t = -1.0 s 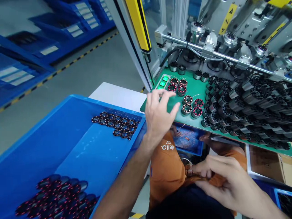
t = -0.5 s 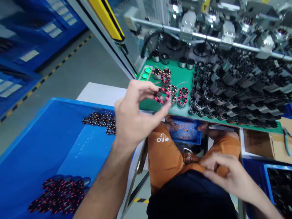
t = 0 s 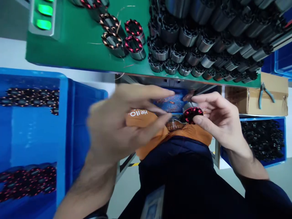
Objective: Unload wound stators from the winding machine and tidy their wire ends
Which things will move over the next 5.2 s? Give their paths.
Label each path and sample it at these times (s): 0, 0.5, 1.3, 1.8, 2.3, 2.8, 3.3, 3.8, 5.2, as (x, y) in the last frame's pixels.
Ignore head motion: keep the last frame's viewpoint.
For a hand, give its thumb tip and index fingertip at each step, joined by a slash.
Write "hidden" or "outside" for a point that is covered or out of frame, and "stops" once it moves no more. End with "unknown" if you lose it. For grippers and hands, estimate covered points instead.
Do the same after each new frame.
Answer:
red-wound stator: (193, 113) (200, 110) (194, 117) (187, 125) (188, 127) (183, 128) (182, 121) (179, 125) (189, 134)
left hand: (186, 129)/(182, 110) (187, 125)/(193, 124) (183, 115)/(182, 119) (182, 121)/(180, 124) (192, 140)/(188, 110) (189, 128)/(188, 118) (191, 122)/(187, 114) (195, 127)/(185, 123) (192, 142)/(197, 129)
right hand: (192, 122)/(190, 100) (199, 119)/(201, 99) (196, 121)/(191, 105) (190, 132)/(184, 110) (189, 132)/(185, 107) (203, 115)/(202, 114) (193, 129)/(194, 125) (188, 130)/(186, 113) unknown

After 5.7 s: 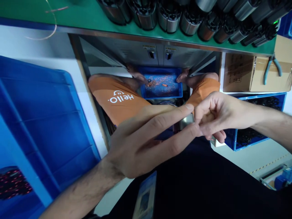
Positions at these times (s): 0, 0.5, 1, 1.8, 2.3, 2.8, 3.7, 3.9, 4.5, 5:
red-wound stator: (185, 122) (184, 125) (180, 121) (181, 117) (179, 119) hidden hidden hidden hidden hidden
red-wound stator: hidden hidden hidden hidden hidden hidden hidden (172, 84) (231, 74) (224, 66)
left hand: (182, 131)/(196, 130) (182, 126)/(193, 120) (186, 130)/(190, 113) (184, 122)/(191, 117) (181, 125)/(184, 111) unknown
right hand: (193, 137)/(196, 135) (215, 101)/(213, 113) (201, 129)/(224, 128) (217, 124)/(227, 115) (206, 124)/(216, 129) unknown

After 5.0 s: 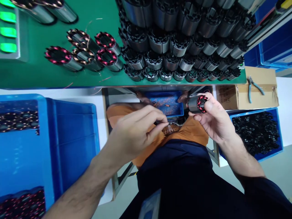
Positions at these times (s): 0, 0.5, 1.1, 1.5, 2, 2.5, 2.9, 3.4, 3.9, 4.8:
red-wound stator: (198, 103) (184, 117) (179, 126) (185, 122) (177, 129) (168, 125) (169, 125) (168, 130) (163, 127) (180, 142)
left hand: (168, 123)/(166, 124) (178, 120)/(174, 118) (173, 124)/(173, 123) (168, 128)/(160, 113) (183, 137)/(177, 116) (179, 128)/(172, 117) (182, 129)/(174, 117) (184, 129)/(174, 121) (177, 131)/(177, 125) (182, 145)/(187, 137)
right hand: (202, 104)/(198, 102) (179, 126)/(187, 109) (178, 136)/(180, 113) (185, 131)/(186, 105) (176, 140)/(176, 112) (194, 120)/(195, 113) (184, 131)/(184, 126) (174, 133)/(175, 121) (177, 131)/(177, 128) (192, 148)/(195, 146)

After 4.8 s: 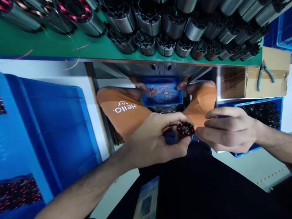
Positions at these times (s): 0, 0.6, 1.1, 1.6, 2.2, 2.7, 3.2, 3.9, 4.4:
red-wound stator: (184, 131) (186, 132) (192, 131) (190, 128) (185, 126) (167, 111) (72, 88) outside outside
left hand: (187, 135)/(192, 126) (184, 135)/(193, 125) (188, 131)/(189, 133) unknown
right hand: (200, 139)/(202, 137) (192, 137)/(201, 136) (195, 139)/(198, 139) (199, 135)/(199, 136) (202, 141)/(200, 136) (177, 132)/(175, 101) (161, 128)/(161, 125) (156, 130)/(157, 131) (157, 127)/(158, 127)

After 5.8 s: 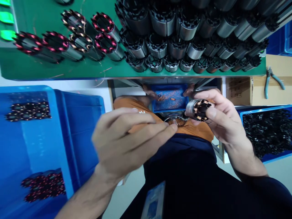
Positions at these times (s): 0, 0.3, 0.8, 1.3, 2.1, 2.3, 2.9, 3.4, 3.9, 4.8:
copper-wound stator: (198, 110) (191, 115) (187, 122) (192, 124) (186, 132) (185, 135) (179, 126) (174, 129) (169, 123) (186, 136)
left hand: (169, 126)/(169, 127) (174, 120)/(172, 113) (175, 117)/(175, 116) (172, 116)/(169, 115) (189, 139)/(190, 116) (187, 138)/(190, 123) (191, 129)/(182, 117) (190, 129)/(178, 127) (184, 130)/(183, 124) (193, 142)/(193, 131)
right hand: (204, 112)/(192, 99) (196, 122)/(192, 103) (192, 128)/(186, 111) (194, 130)/(191, 107) (187, 142)/(185, 118) (193, 130)/(195, 125) (192, 130)/(192, 127) (181, 132)/(180, 121) (182, 129)/(182, 126) (208, 134)/(212, 122)

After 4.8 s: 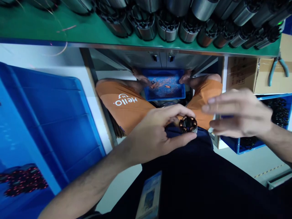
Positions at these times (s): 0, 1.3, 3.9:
copper-wound stator: (188, 124) (195, 129) hidden
right hand: (214, 123)/(219, 108) (198, 134)/(203, 133) (189, 127)/(187, 126)

